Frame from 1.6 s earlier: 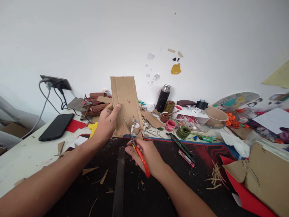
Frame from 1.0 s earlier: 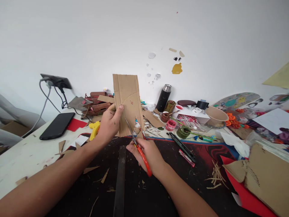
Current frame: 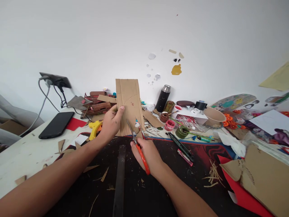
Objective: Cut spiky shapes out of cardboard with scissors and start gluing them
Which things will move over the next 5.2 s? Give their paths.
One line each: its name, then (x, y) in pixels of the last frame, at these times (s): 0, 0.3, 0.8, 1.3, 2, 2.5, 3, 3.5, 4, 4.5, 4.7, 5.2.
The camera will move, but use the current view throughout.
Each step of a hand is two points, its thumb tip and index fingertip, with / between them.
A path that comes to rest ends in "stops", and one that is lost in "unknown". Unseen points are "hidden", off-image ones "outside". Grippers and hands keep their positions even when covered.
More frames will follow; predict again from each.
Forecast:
right hand: (131, 144)/(136, 151) (131, 144)/(134, 151) (131, 144)/(133, 151) (124, 149)/(128, 149) (120, 155)/(126, 146) (122, 150)/(127, 148) (123, 149)/(127, 149) (125, 147)/(126, 147) (121, 152)/(125, 148) (121, 151)/(125, 150) (122, 150)/(126, 151) (125, 146)/(131, 152)

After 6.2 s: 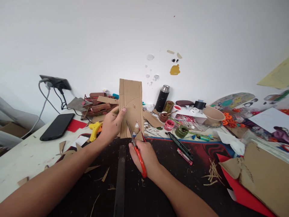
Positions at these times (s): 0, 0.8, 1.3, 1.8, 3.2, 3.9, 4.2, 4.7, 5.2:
brown cardboard strip with spiky cuts: (131, 107) (131, 107) (129, 105) (131, 107) (132, 108) (131, 108) (105, 89) (117, 98) (130, 109)
scissors with red and yellow handles: (136, 148) (136, 146) (136, 146) (137, 146) (136, 147) (135, 145) (131, 147) (147, 136) (151, 132)
left hand: (127, 107)/(130, 110) (127, 107)/(130, 108) (126, 105)/(129, 106) (128, 107)/(130, 109) (128, 108)/(130, 111) (129, 108)/(130, 111) (102, 92)/(106, 97) (113, 97)/(115, 99) (128, 106)/(129, 107)
right hand: (129, 145)/(135, 152) (129, 146)/(133, 152) (123, 149)/(128, 150) (125, 146)/(129, 149) (129, 145)/(134, 152) (128, 146)/(130, 150) (127, 148)/(127, 151) (138, 131)/(140, 137) (145, 125)/(145, 134)

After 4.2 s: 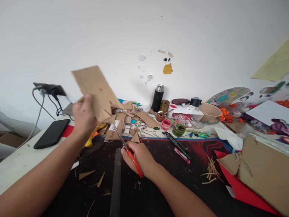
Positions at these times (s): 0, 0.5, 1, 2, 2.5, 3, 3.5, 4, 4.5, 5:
brown cardboard strip with spiky cuts: (96, 93) (110, 101) (124, 111) (124, 112) (126, 114) (107, 100) (100, 98) (102, 97) (108, 98) (104, 99)
scissors with red and yellow handles: (127, 149) (142, 137) (146, 133) (148, 131) (147, 132) (146, 133) (136, 143) (133, 145) stops
left hand: (93, 96)/(98, 101) (105, 101)/(108, 102) (120, 109)/(123, 109) (121, 110)/(123, 110) (126, 118)/(126, 117) (114, 104)/(111, 109) (103, 99)/(106, 100) (106, 100)/(106, 111) (113, 105)/(112, 115) (111, 103)/(109, 112)
right hand: (123, 151)/(123, 155) (133, 133)/(135, 139) (139, 127)/(140, 135) (141, 125)/(142, 133) (139, 128)/(141, 134) (141, 126)/(138, 133) (134, 136)/(124, 141) (124, 144)/(123, 147) stops

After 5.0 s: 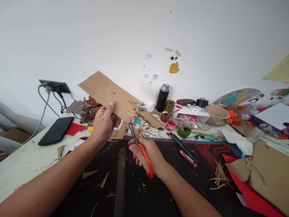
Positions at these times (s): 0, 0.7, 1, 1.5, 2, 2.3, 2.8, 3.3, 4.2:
right hand: (128, 146)/(128, 146) (127, 146)/(126, 145) (126, 146)/(126, 145) (127, 146)/(126, 146) (126, 146)/(126, 147) (126, 146)/(127, 147) (126, 146)/(127, 148) (125, 146)/(127, 148) (128, 145)/(138, 152)

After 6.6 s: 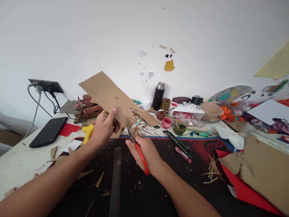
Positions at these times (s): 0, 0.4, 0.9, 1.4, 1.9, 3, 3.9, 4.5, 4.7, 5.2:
brown cardboard strip with spiky cuts: (112, 99) (112, 100) (111, 99) (112, 99) (113, 101) (114, 101) (115, 101) (117, 103) stops
left hand: (117, 106)/(117, 117) (117, 106)/(117, 115) (117, 106)/(116, 115) (118, 108)/(118, 116) (120, 108)/(119, 119) (119, 108)/(118, 119) (121, 109)/(119, 119) stops
right hand: (124, 142)/(134, 150) (128, 143)/(132, 149) (121, 146)/(127, 148) (121, 147)/(125, 147) (125, 142)/(132, 149) (121, 146)/(127, 149) (120, 149)/(126, 149) (124, 144)/(130, 151) stops

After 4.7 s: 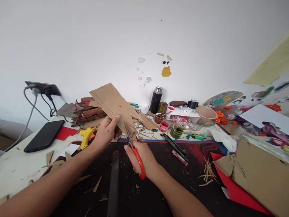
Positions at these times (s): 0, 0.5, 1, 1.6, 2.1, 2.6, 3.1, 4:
left hand: (119, 115)/(119, 126) (119, 115)/(119, 124) (119, 114)/(118, 123) (119, 114)/(118, 124) (118, 113)/(117, 125) (118, 113)/(117, 123) (120, 115)/(118, 132) (121, 117)/(120, 132)
right hand: (123, 147)/(129, 155) (124, 147)/(130, 155) (118, 151)/(124, 153) (118, 151)/(123, 150) (118, 154)/(123, 148) unknown

